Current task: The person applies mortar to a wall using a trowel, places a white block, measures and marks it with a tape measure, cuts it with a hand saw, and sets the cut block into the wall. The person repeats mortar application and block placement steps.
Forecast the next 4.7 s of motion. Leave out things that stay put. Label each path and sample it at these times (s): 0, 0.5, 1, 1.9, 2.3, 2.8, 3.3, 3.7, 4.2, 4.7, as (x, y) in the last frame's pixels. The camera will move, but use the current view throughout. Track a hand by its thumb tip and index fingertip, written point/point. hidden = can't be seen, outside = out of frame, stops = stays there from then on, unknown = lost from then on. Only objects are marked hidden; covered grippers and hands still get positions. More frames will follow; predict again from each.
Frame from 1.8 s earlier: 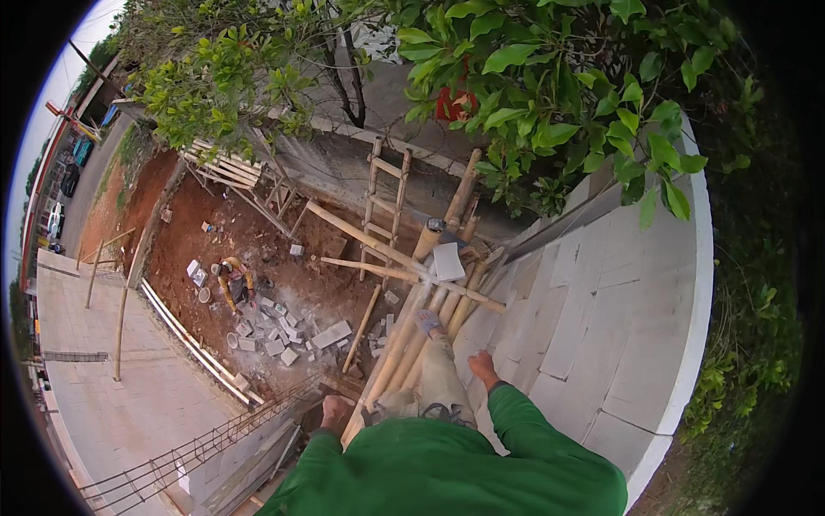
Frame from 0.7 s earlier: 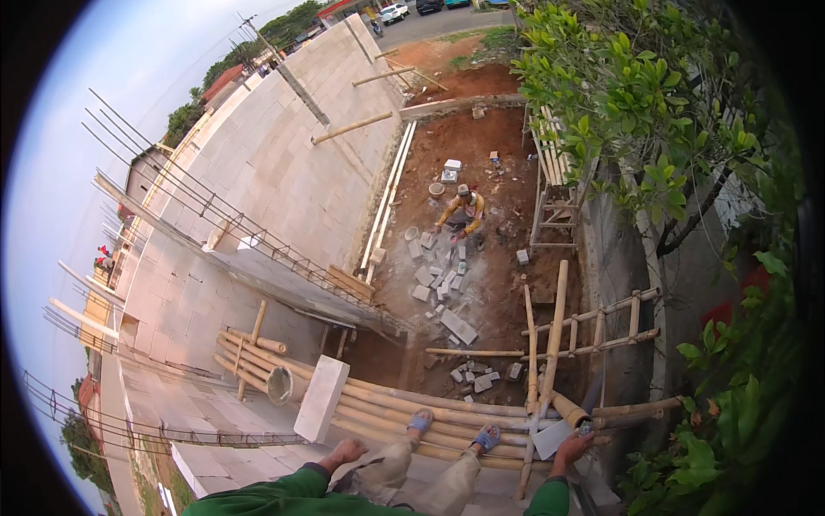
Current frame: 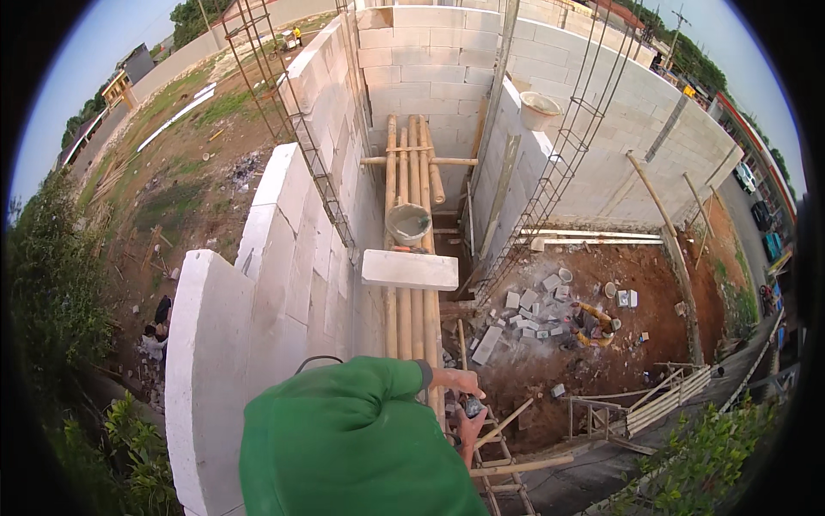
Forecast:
tape measure with yellow blade: (472, 406) (455, 380) (451, 388) (465, 441) (449, 471) (460, 463) (463, 465) (471, 433) (409, 305) (402, 188)
left hand: (479, 399)/(467, 400) (453, 370)/(448, 375) (428, 354)/(435, 347) (450, 306)/(452, 302) (450, 298)/(452, 293) (445, 298)/(445, 293) (440, 306)/(440, 301) (427, 327)/(427, 322) (400, 291)/(402, 301) (307, 254)/(315, 255)
right hand: (458, 406)/(470, 405) (454, 379)/(453, 377) (439, 394)/(437, 390) (457, 435)/(458, 438) (441, 467)/(444, 467) (453, 460)/(453, 459) (457, 462)/(456, 460) (464, 432)/(465, 431) (414, 313)/(415, 313) (418, 199)/(421, 197)

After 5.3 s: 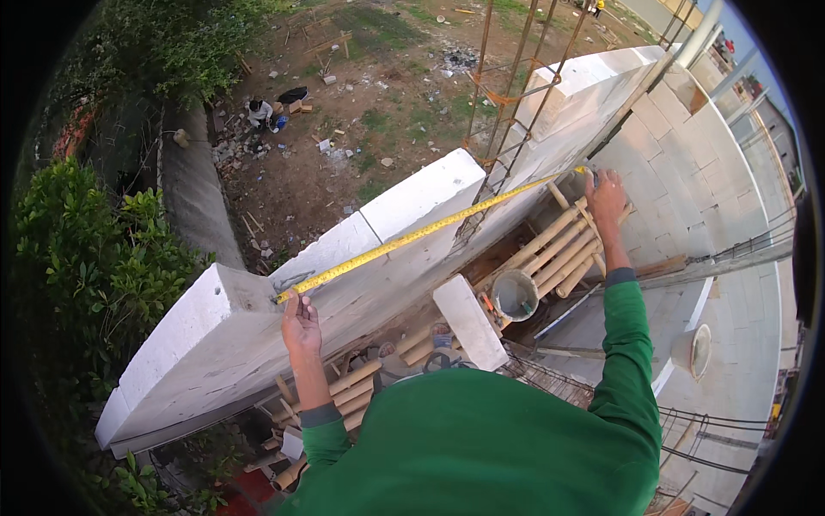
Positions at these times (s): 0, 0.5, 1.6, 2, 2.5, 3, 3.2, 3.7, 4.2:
tape measure with yellow blade: (593, 175) (559, 166) (560, 198) (560, 210) (557, 204) (565, 222) (549, 284) (473, 344) (430, 371)
left hand: (290, 292)/(295, 290) (281, 285)/(284, 280) (277, 279)/(281, 276) (278, 278)/(282, 276) (279, 279)/(281, 275) (288, 284)/(291, 282) (311, 289)/(316, 287) (431, 327)/(426, 332) (438, 373)/(428, 359)
right hand: (591, 176)/(599, 177) (548, 163)/(555, 167) (552, 194)/(558, 198) (552, 207)/(559, 210) (549, 203)/(557, 205) (554, 215)/(562, 216) (544, 268)/(549, 272) (467, 344)/(473, 351) (433, 363)/(427, 362)

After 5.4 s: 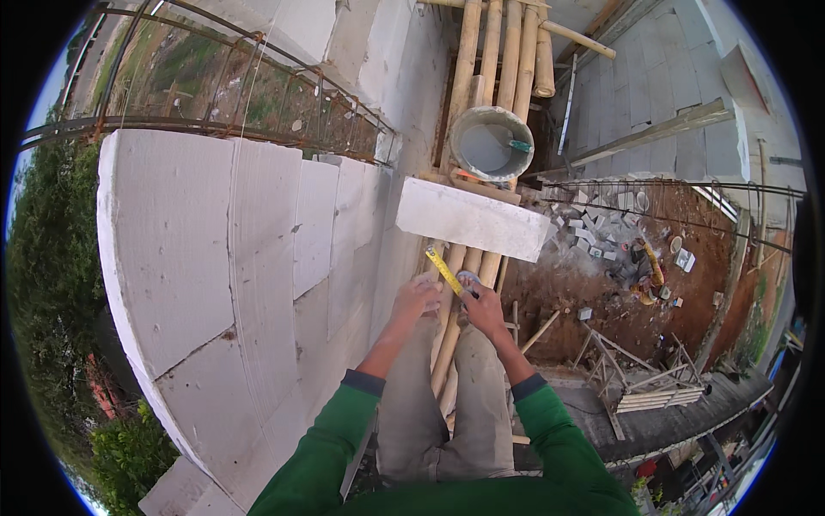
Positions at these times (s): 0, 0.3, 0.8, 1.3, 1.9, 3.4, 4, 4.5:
tape measure with yellow blade: (469, 294) (461, 245) (453, 227) (390, 215) (390, 206) (385, 192) stops
left hand: (436, 286)/(433, 277) (427, 236)/(424, 229) (456, 234)/(447, 221) (384, 214)/(380, 209) (391, 203)/(388, 199) (392, 196)/(389, 194) stops
right hand: (464, 292)/(469, 297) (458, 236)/(458, 242) (457, 219)/(453, 219) (498, 221)/(493, 222) (522, 243)/(527, 239) (549, 242)/(556, 244) (546, 242)/(551, 244) (542, 241)/(547, 243)

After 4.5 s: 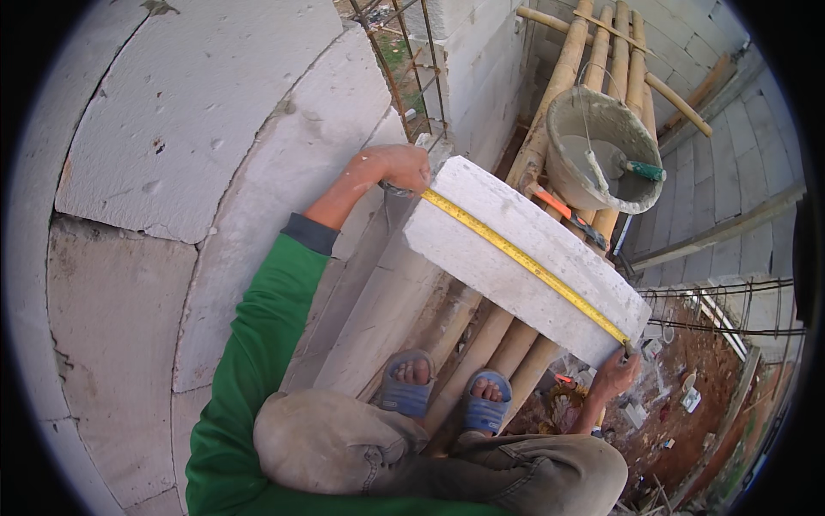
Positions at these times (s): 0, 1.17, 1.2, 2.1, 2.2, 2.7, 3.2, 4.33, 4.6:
tape measure with yellow blade: (404, 184) (406, 243) (405, 245) (535, 393) (535, 435) (401, 514) hidden hidden hidden
hand saw with orange handle: hidden (567, 394) (567, 394) (567, 394) (567, 394) (567, 394) (567, 394) (683, 415) (679, 400)
left hand: (417, 192)/(412, 193) (399, 262)/(401, 241) (402, 265)/(403, 240) (541, 339)/(544, 286) (529, 263)/(536, 229) (485, 166)/(483, 151) (489, 180)/(487, 161) (612, 350)/(617, 343) (621, 409)/(634, 396)
right hand: (624, 351)/(628, 355) (606, 392)/(615, 388) (609, 384)/(622, 378) (523, 410)/(540, 381) (523, 446)/(540, 433) (399, 515)/(399, 513) (398, 514)/(400, 515) (655, 408)/(664, 395) (667, 407)/(676, 389)

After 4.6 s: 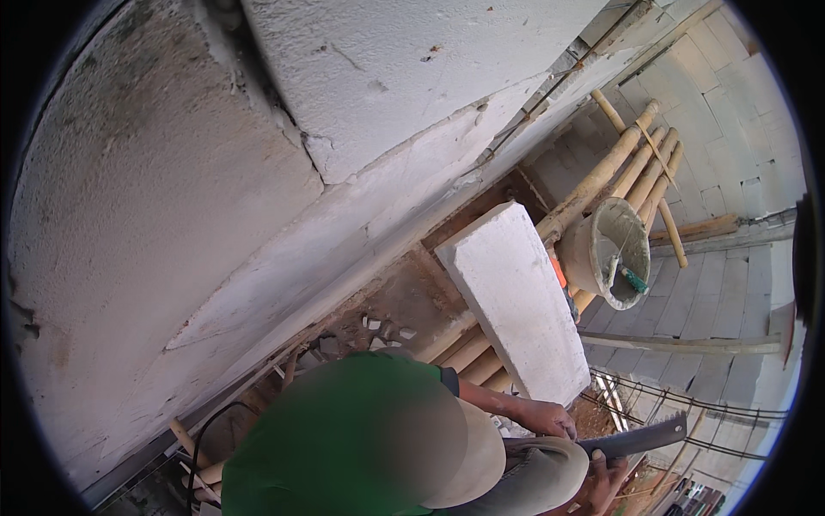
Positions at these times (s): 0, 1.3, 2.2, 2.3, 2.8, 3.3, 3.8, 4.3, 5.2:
hand saw with orange handle: (616, 445) (632, 454) (574, 436) (573, 437) (575, 435) (574, 437) (559, 432) (545, 432) (591, 420)
long white concrete block: (518, 304) (518, 304) (508, 314) (510, 315) (507, 311) (508, 312) (508, 313) (504, 321) (500, 313)
left hand: (566, 443)/(571, 437) (619, 375)/(609, 368) (568, 377)/(564, 361) (568, 377)/(564, 360) (569, 377)/(566, 359) (569, 374)/(567, 356) (569, 375)/(567, 357) (569, 378)/(563, 362) (570, 376)/(559, 366)
right hand: (598, 450)/(606, 440) (548, 476)/(539, 474) (500, 450)/(490, 451) (500, 450)/(491, 450) (507, 449)/(498, 448) (503, 451)/(496, 452) (477, 455)/(470, 456) (457, 458)/(451, 458) (513, 446)/(504, 454)

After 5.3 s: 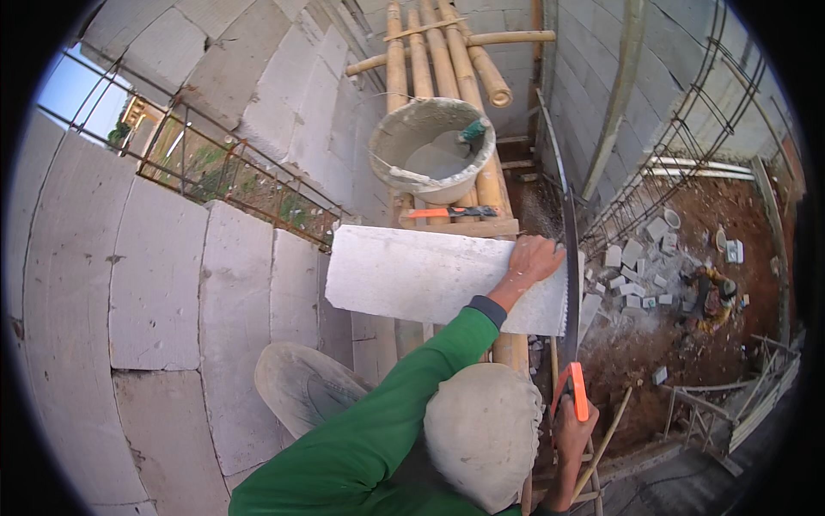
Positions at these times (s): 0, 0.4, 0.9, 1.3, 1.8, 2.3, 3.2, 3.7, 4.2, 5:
hand saw with orange handle: (571, 284) (571, 240) (576, 300) (573, 255) (551, 256) hidden hidden hidden hidden hidden
long white concrete block: (451, 280) (443, 275) (449, 275) (443, 278) (423, 286) (414, 277) (384, 286) (373, 285) (354, 275) (368, 276)
left hand: (562, 250)/(547, 254) (566, 250)/(554, 256) (567, 242)/(557, 250) (567, 245)/(559, 251) (562, 243)/(555, 249) (546, 260)/(536, 250) (493, 251)/(482, 240) (476, 256)/(465, 242) (470, 257)/(460, 241) (477, 254)/(468, 233)
right hand: (566, 398)/(565, 408) (581, 347)/(577, 345) (571, 392)/(576, 376) (579, 349)/(582, 335) (554, 357)/(558, 344) (488, 305)/(486, 292) (351, 380)/(353, 357) (332, 387)/(333, 368) (317, 388)/(317, 369) (335, 382)/(331, 362)

